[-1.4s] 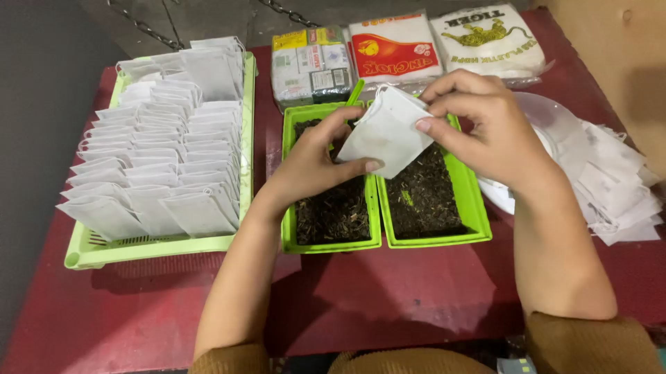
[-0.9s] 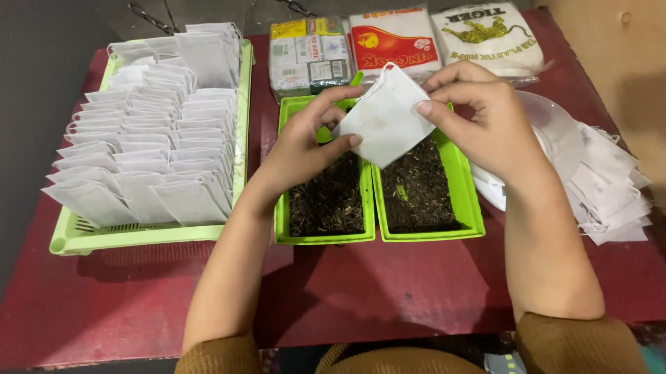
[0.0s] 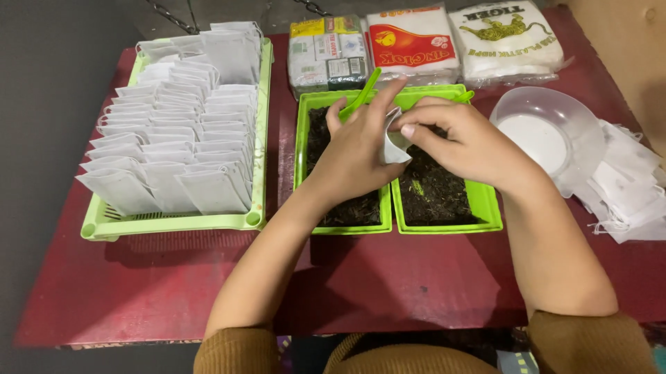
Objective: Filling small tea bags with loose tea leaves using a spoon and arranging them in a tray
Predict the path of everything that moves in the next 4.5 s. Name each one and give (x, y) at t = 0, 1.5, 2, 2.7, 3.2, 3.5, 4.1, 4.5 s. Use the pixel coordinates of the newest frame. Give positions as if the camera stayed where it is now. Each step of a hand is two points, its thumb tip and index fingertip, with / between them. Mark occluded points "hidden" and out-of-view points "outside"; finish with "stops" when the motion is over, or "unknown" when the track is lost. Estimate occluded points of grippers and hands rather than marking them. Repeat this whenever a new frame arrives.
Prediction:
white drawstring tea bag: (394, 140) (307, 119) (300, 119) (305, 122) (304, 121) (303, 120) (317, 121) (324, 128)
green plastic spoon: (357, 102) (347, 107) (350, 148) (349, 173) (333, 172) (340, 173) (374, 119) (341, 83)
left hand: (402, 168)/(404, 83) (329, 120)/(293, 82) (325, 116)/(280, 84) (330, 121)/(289, 89) (330, 120)/(291, 89) (329, 120)/(289, 88) (343, 126)/(304, 88) (348, 130)/(312, 87)
right hand: (405, 129)/(391, 130) (362, 89)/(361, 77) (372, 155)/(365, 151) (372, 172)/(364, 171) (357, 178)/(347, 178) (364, 172)/(356, 171) (413, 108)/(404, 109) (382, 83)/(378, 80)

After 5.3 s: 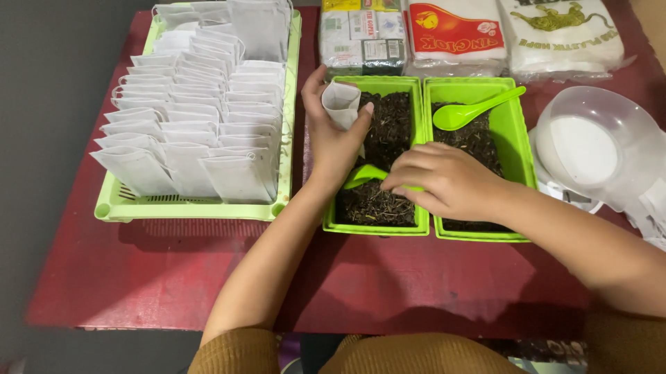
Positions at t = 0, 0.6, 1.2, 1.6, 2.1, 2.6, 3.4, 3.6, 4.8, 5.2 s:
white drawstring tea bag: (342, 106) (348, 107) (350, 108) (349, 108) (360, 113) (357, 109) (357, 113) (357, 112) (381, 128) (370, 116)
green plastic spoon: (379, 175) (384, 182) (389, 180) (413, 160) (425, 76) (440, 104) (411, 181) (419, 169) (430, 103) (427, 132)
left hand: (367, 107)/(325, 70) (373, 110)/(331, 73) (374, 111)/(334, 72) (373, 111)/(334, 71) (386, 118)/(347, 72) (378, 123)/(343, 71) (383, 119)/(346, 75) (382, 116)/(344, 74) (407, 142)/(372, 77) (400, 130)/(356, 73)
right hand: (398, 192)/(385, 186) (402, 186)/(391, 187) (402, 173)/(394, 174) (435, 139)/(426, 146) (456, 77)/(446, 71) (477, 111)/(466, 107) (424, 173)/(413, 171) (441, 153)/(424, 158) (457, 130)/(443, 114) (456, 140)/(445, 135)

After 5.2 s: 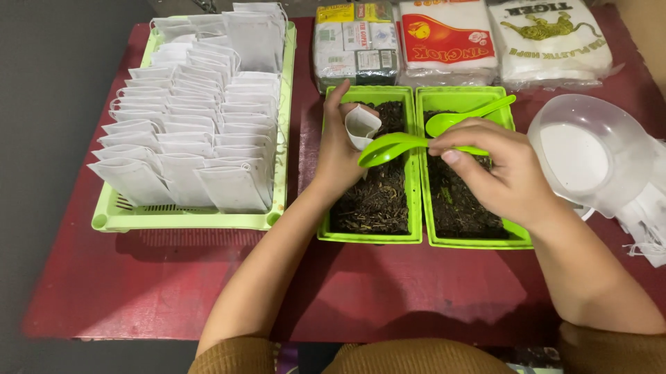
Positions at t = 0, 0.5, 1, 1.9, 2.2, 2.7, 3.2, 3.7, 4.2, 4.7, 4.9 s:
white drawstring tea bag: (362, 127) (362, 127) (358, 126) (359, 126) (370, 135) (369, 135) (361, 129) (357, 127) (375, 141) (375, 141) (356, 127)
green plastic spoon: (416, 142) (415, 152) (416, 173) (431, 156) (444, 116) (435, 120) (405, 199) (420, 171) (445, 111) (429, 115) (439, 146)
left hand: (392, 140)/(347, 85) (386, 137)/(347, 85) (382, 132)/(341, 84) (381, 136)/(347, 85) (392, 147)/(364, 91) (394, 146)/(363, 89) (385, 135)/(349, 86) (382, 132)/(342, 85) (397, 153)/(368, 89) (396, 151)/(368, 91) (382, 131)/(339, 83)
right hand: (444, 151)/(433, 146) (440, 174)/(424, 166) (440, 183)/(422, 177) (461, 134)/(444, 142) (486, 106)/(468, 108) (467, 143)/(453, 133) (410, 204)/(412, 198) (440, 152)/(427, 155) (487, 99)/(469, 101) (463, 143)/(450, 125) (475, 140)/(462, 135)

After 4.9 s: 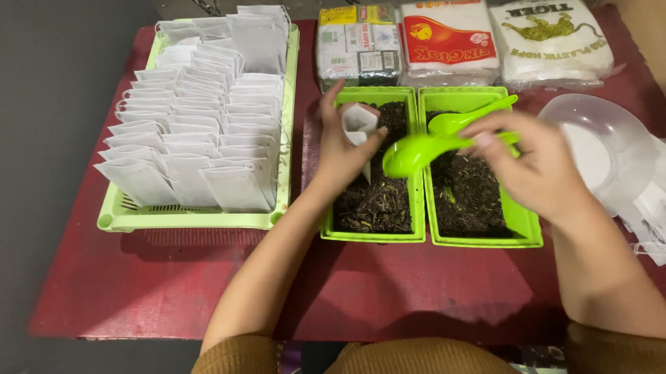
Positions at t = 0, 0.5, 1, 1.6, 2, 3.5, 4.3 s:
white drawstring tea bag: (359, 127) (361, 128) (363, 129) (379, 144) (364, 130) (365, 131) (369, 133)
green plastic spoon: (442, 144) (405, 194) (431, 157) (427, 114) (443, 142) (432, 157) (444, 130)
left hand: (384, 130)/(342, 83) (384, 133)/(345, 86) (384, 133)/(348, 86) (400, 150)/(374, 92) (388, 135)/(352, 85) (388, 136)/(354, 85) (399, 148)/(360, 87)
right hand: (478, 138)/(464, 133) (412, 180)/(405, 181) (456, 129)/(442, 141) (463, 124)/(450, 111) (479, 130)/(466, 131) (464, 132)/(447, 140) (486, 131)/(471, 129)

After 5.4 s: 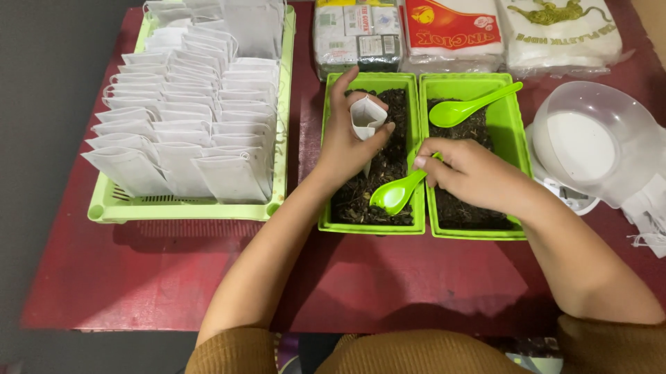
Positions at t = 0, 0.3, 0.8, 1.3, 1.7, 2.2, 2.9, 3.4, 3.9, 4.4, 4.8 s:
white drawstring tea bag: (366, 119) (366, 119) (381, 134) (367, 118) (366, 118) (366, 119) (380, 135) (362, 116) (363, 117) (366, 118) (381, 132)
green plastic spoon: (408, 184) (433, 154) (439, 98) (437, 156) (414, 201) (423, 164) (429, 106) (422, 161) (410, 185) (442, 138) (452, 99)
left hand: (391, 126)/(357, 71) (390, 125)/(356, 70) (403, 142)/(380, 79) (391, 124)/(355, 69) (390, 123)/(355, 72) (389, 125)/(354, 71) (401, 141)/(378, 81) (384, 121)/(350, 70) (385, 125)/(350, 70) (387, 125)/(354, 70) (402, 143)/(383, 81)
right hand: (416, 161)/(419, 173) (459, 125)/(449, 135) (479, 105)/(460, 99) (465, 160)/(454, 155) (432, 221)/(422, 209) (444, 157)/(433, 157) (459, 124)/(447, 107) (441, 164)/(427, 161) (415, 179)/(408, 176) (472, 110)/(458, 122) (494, 84)/(479, 89)

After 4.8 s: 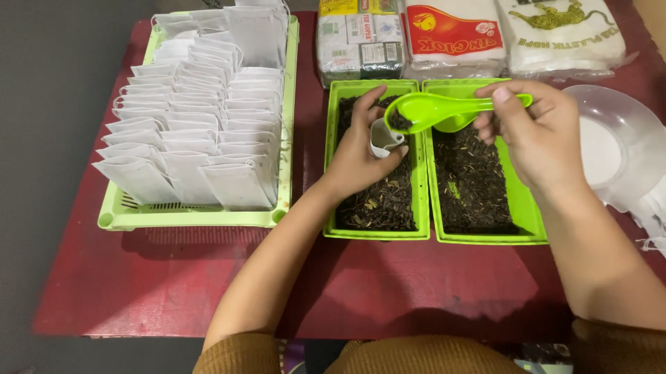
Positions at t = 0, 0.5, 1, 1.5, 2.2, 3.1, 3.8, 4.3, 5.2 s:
white drawstring tea bag: (384, 139) (372, 128) (355, 119) (383, 136) (418, 159) (442, 133) (456, 137) (447, 140) (526, 117)
green plastic spoon: (454, 106) (448, 96) (416, 155) (404, 114) (404, 114) (404, 114) (404, 114) (404, 114) hidden
left hand: (404, 150)/(385, 89) (394, 136)/(363, 80) (378, 117)/(349, 79) (403, 139)/(376, 87) (457, 190)/(399, 105) (421, 145)/(419, 143) (423, 142)/(413, 123) (426, 146)/(417, 140) (484, 125)/(480, 91)
right hand: (496, 91)/(480, 96) (489, 108)/(476, 93) (441, 145)/(427, 131) (411, 188)/(392, 161) (426, 187)/(407, 176) (441, 155)/(429, 130) (441, 146)/(437, 124) (443, 158)/(444, 136) (542, 137)/(551, 88)

